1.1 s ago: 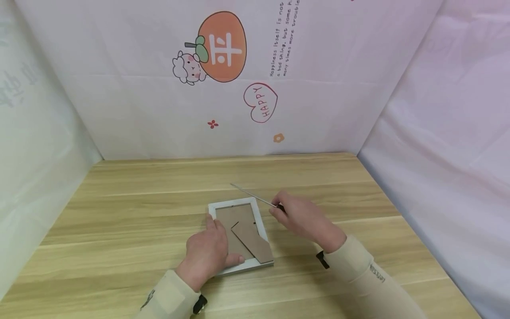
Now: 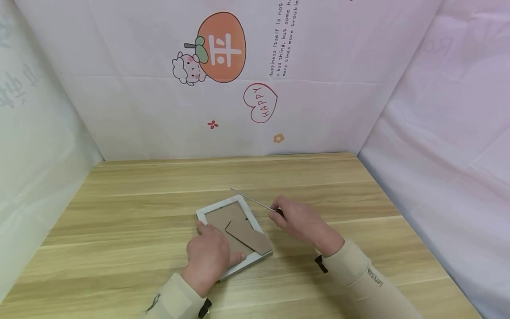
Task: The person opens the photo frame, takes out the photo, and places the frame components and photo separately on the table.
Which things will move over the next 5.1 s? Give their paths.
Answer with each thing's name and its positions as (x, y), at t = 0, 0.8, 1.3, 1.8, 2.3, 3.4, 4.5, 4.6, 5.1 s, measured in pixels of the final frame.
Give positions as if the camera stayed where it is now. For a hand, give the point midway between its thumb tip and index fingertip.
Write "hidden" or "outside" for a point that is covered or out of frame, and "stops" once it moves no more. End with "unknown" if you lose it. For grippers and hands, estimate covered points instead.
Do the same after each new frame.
white photo frame with brown backing: (234, 234) (234, 235) (234, 235) (235, 234) (235, 230) (234, 227) (229, 223) stops
left hand: (231, 242) (224, 244) (216, 256) (218, 260) (225, 260) (230, 258) (225, 252) stops

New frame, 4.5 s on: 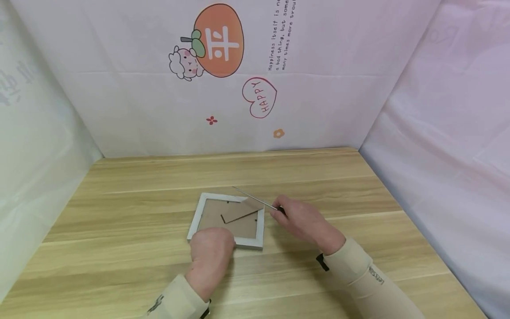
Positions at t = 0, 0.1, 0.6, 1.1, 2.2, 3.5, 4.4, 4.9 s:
screwdriver with black handle: (270, 206) (270, 206) (269, 205) (269, 205) (268, 206) (267, 215) (267, 218) (268, 212)
left hand: (224, 249) (221, 250) (221, 251) (223, 246) (213, 241) (223, 226) stops

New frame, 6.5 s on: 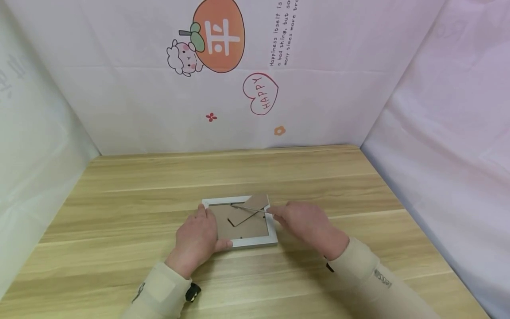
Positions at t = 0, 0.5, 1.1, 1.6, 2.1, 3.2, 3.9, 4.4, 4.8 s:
screwdriver with black handle: (268, 212) (267, 197) (267, 195) (271, 211) (269, 209) (258, 188) (257, 184) (259, 184) (264, 182)
right hand: (278, 215) (274, 198) (273, 196) (280, 214) (276, 212) (269, 188) (267, 180) (269, 181) (274, 181)

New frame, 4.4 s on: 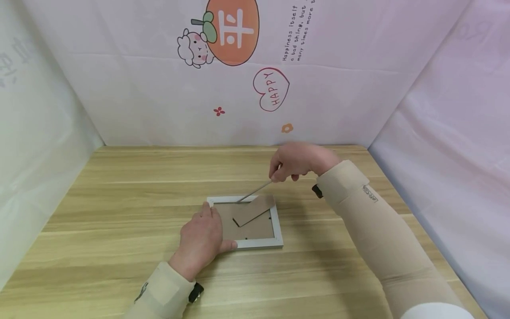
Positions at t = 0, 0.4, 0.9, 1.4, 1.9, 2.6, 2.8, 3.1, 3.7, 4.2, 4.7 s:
white photo frame with brown backing: (244, 222) (244, 222) (243, 220) (237, 217) (232, 217) (233, 219) (233, 219) (233, 219) (235, 219) (238, 217) (240, 217)
screwdriver with black handle: (269, 183) (274, 181) (271, 182) (273, 187) (275, 188) (278, 191) (278, 191) (276, 192) stops
left hand: (229, 227) (229, 227) (228, 227) (226, 223) (222, 223) (216, 241) unknown
right hand: (279, 180) (284, 180) (281, 184) (281, 192) (282, 193) (285, 196) (284, 197) (283, 198) stops

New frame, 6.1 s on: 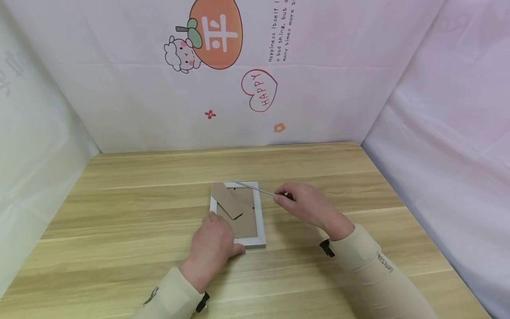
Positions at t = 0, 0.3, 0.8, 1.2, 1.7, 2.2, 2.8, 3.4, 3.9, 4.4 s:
screwdriver with black handle: (273, 194) (276, 196) (277, 197) (275, 202) (273, 203) (271, 203) (269, 205) (269, 190) (270, 192) (272, 203)
left hand: (235, 239) (235, 249) (230, 235) (240, 227) (242, 227) (242, 227) (242, 227) (242, 227) (243, 226) (242, 233)

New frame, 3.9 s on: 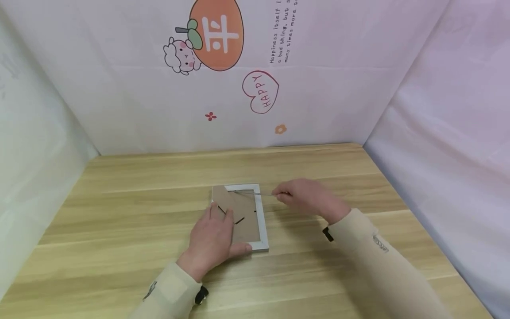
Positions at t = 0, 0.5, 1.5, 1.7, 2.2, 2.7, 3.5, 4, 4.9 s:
screwdriver with black handle: (272, 195) (273, 207) (269, 195) (264, 188) (260, 175) (269, 184) (269, 187) (270, 188) (276, 190)
right hand: (280, 196) (282, 211) (276, 198) (272, 188) (268, 171) (280, 183) (278, 189) (279, 190) (285, 191)

